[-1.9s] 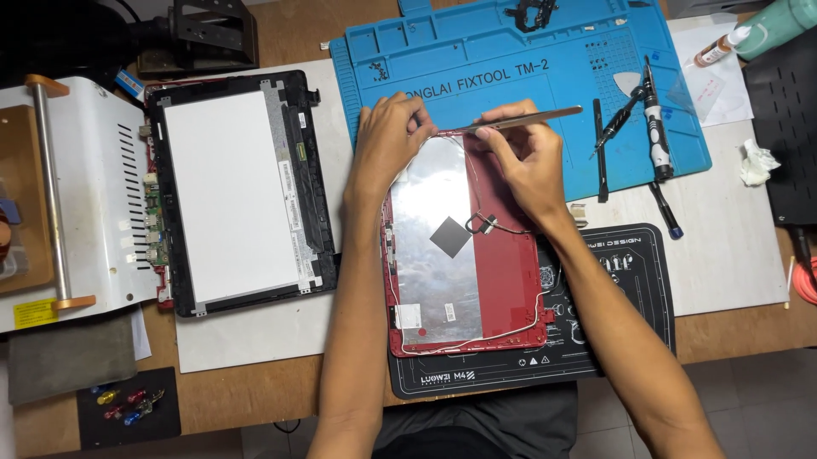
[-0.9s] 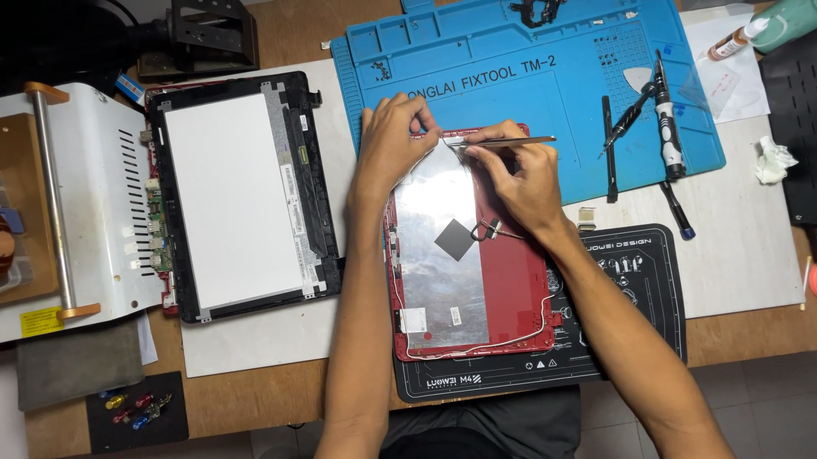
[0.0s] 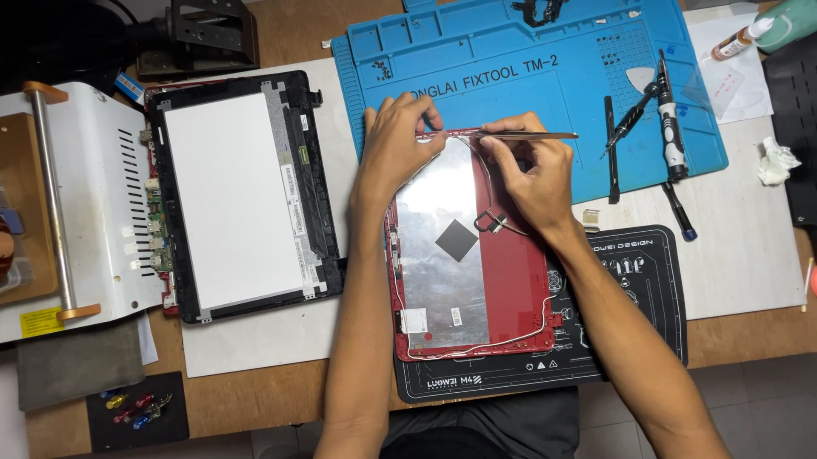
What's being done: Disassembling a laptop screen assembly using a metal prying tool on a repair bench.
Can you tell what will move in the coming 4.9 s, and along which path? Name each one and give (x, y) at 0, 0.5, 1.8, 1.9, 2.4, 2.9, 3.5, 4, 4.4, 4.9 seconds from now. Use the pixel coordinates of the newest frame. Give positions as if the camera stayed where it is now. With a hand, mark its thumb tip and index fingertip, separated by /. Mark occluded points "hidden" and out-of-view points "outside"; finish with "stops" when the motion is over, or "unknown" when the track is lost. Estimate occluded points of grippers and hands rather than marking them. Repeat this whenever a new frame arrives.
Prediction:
metal tweezers: (521, 136) (524, 136) (521, 138) (521, 137) (533, 135) (532, 134) (532, 132) (533, 132) (532, 131) (538, 127)
left hand: (442, 141)/(436, 132) (448, 141)/(441, 132) (456, 135)/(453, 133) (457, 135)/(453, 132) (461, 135)/(458, 131) (451, 140)/(458, 135) (451, 142)/(462, 136) (450, 144)/(462, 137) (445, 138)/(462, 132) (449, 143)/(465, 130)
right hand: (487, 135)/(486, 128) (486, 139)/(489, 129) (487, 135)/(486, 132) (486, 136)/(486, 132) (498, 136)/(498, 131) (499, 135)/(498, 133) (500, 130)/(498, 128) (502, 132)/(500, 127) (502, 131)/(500, 127) (506, 129)/(505, 123)

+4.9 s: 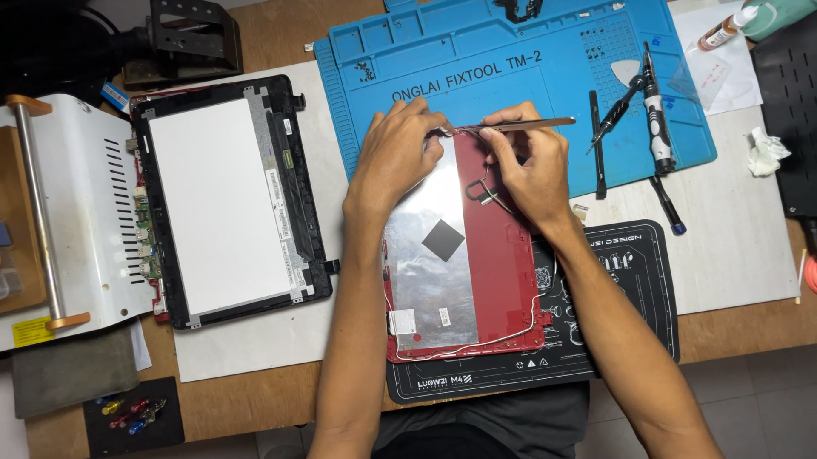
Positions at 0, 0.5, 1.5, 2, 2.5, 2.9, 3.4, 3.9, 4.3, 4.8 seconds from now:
metal tweezers: (518, 125) (527, 122) (538, 122) (538, 125) (537, 124) (535, 125) (530, 127) (531, 127) (540, 122) (566, 114)
left hand: (432, 144)/(448, 130) (436, 143)/(450, 134) (437, 146)/(460, 135) (437, 144)/(460, 135) (437, 141)/(458, 134) (436, 143)/(456, 137) (448, 138)/(458, 128) (460, 129)/(460, 130) (462, 126)/(464, 126) (464, 128)/(471, 124)
right hand: (486, 128)/(485, 122) (492, 128)/(492, 120) (498, 128)/(498, 118) (502, 127)/(498, 122) (501, 128)/(501, 120) (499, 126)/(497, 120) (497, 128)/(495, 125) (498, 127)/(496, 126) (505, 124)/(503, 117) (520, 120)/(520, 110)

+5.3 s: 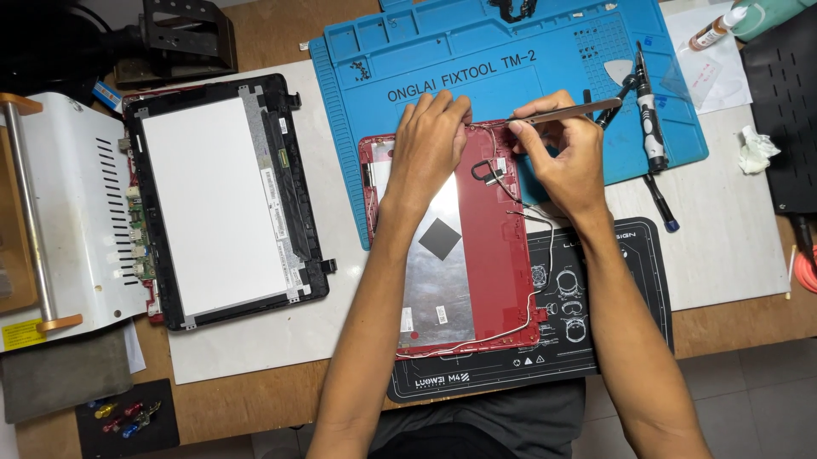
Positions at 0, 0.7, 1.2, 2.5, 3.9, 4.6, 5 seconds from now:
red laptop lid cover: (454, 241) (453, 242) (453, 242) (464, 256) (466, 266) stops
metal tweezers: (562, 112) (552, 115) (551, 114) (537, 123) (536, 126) stops
black display cable with connector: (488, 171) (488, 171) (488, 171) (488, 171) (478, 184) (476, 181) (475, 174)
left hand: (459, 127)/(466, 123) (455, 133)/(465, 135) (457, 133)/(470, 133) (451, 145)/(456, 137) (453, 143)/(452, 149) stops
right hand: (514, 120)/(516, 111) (514, 120)/(513, 113) (513, 119)/(513, 114) (495, 131)/(496, 122) (493, 138)/(494, 129) (493, 138)/(491, 133) (492, 137)/(491, 135)

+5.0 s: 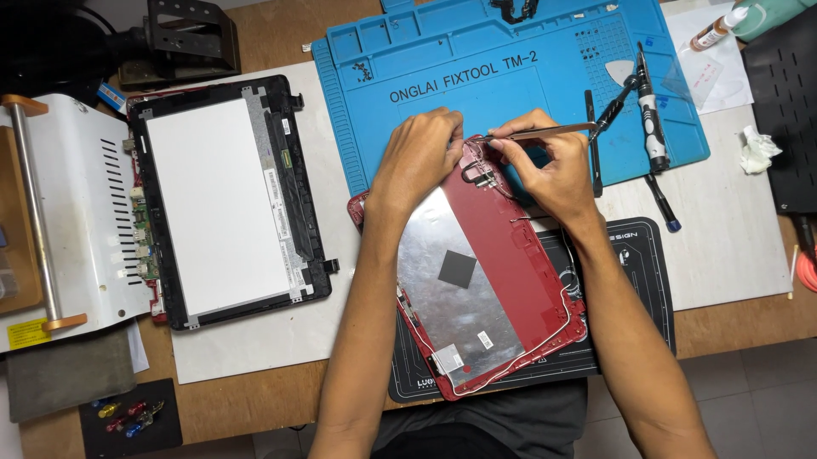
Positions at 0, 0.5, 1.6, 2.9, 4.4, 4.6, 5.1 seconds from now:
red laptop lid cover: (468, 265) (469, 266) (465, 266) (464, 152) (494, 186) stops
metal tweezers: (540, 133) (537, 131) (593, 95) (656, 67) (439, 113) (430, 119) (431, 121)
black display cable with connector: (479, 175) (477, 176) (372, 123) stops
left hand: (455, 142)/(452, 152) (454, 144)/(450, 151) (471, 136)/(467, 150) (338, 92)/(348, 101) (366, 149)/(369, 137) stops
right hand: (495, 137)/(494, 136) (494, 137)/(491, 134) (565, 97)/(547, 99) (624, 103)/(645, 112) (413, 126)/(411, 118) stops

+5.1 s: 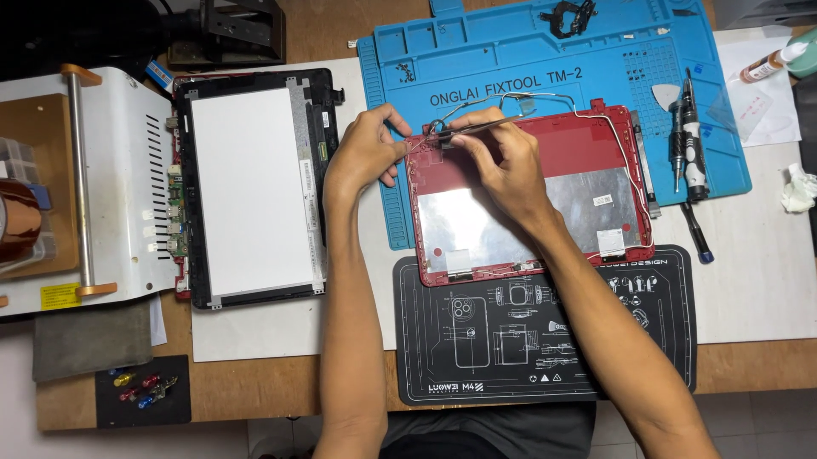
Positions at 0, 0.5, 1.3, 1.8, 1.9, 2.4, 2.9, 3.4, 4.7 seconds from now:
metal tweezers: (475, 129) (483, 129) (479, 134) (491, 130) (499, 126) (491, 119) (454, 159) (440, 188) (500, 125)
black display cable with connector: (443, 135) (445, 140) (442, 142) (446, 140) (447, 140) (447, 140) (451, 147) (444, 166) (446, 134)
left hand: (403, 151)/(408, 138) (404, 151)/(409, 137) (408, 154)/(410, 138) (417, 148)/(415, 136) (420, 149)/(414, 137) (420, 149)/(414, 136) (418, 147)/(413, 135) (418, 148)/(413, 136) (436, 131)/(420, 128)
right hand: (455, 136)/(454, 128) (458, 136)/(455, 132) (455, 139)/(457, 141) (463, 136)/(466, 137) (469, 131)/(471, 130) (489, 124)/(478, 126) (469, 162)/(463, 157) (456, 185)/(451, 180) (513, 131)/(494, 117)

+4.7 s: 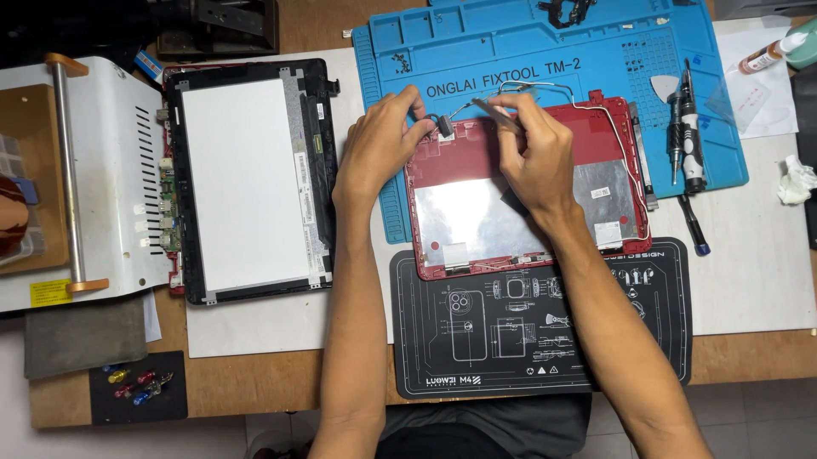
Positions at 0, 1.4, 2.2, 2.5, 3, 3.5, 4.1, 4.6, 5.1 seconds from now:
metal tweezers: (498, 116) (484, 139) (479, 133) (479, 138) (480, 137) (494, 129) (522, 96) stops
black display cable with connector: (443, 126) (445, 110) (447, 122) (444, 127) (445, 125) (449, 129) (449, 130) (450, 130) (451, 114)
left hand: (433, 123)/(417, 119) (436, 115)/(433, 114) (429, 131)/(432, 118) (430, 129)/(430, 115) (432, 129)/(430, 116) (432, 128)/(430, 117) (434, 119)/(429, 122) (441, 117)/(446, 125) (440, 108)/(439, 106)
right hand: (512, 122)/(492, 108) (476, 127)/(472, 122) (467, 135)/(465, 120) (458, 137)/(456, 128) (451, 131)/(456, 124) (465, 118)/(466, 107) (519, 102)/(506, 88) (526, 106)/(511, 93) (523, 106)/(511, 94)

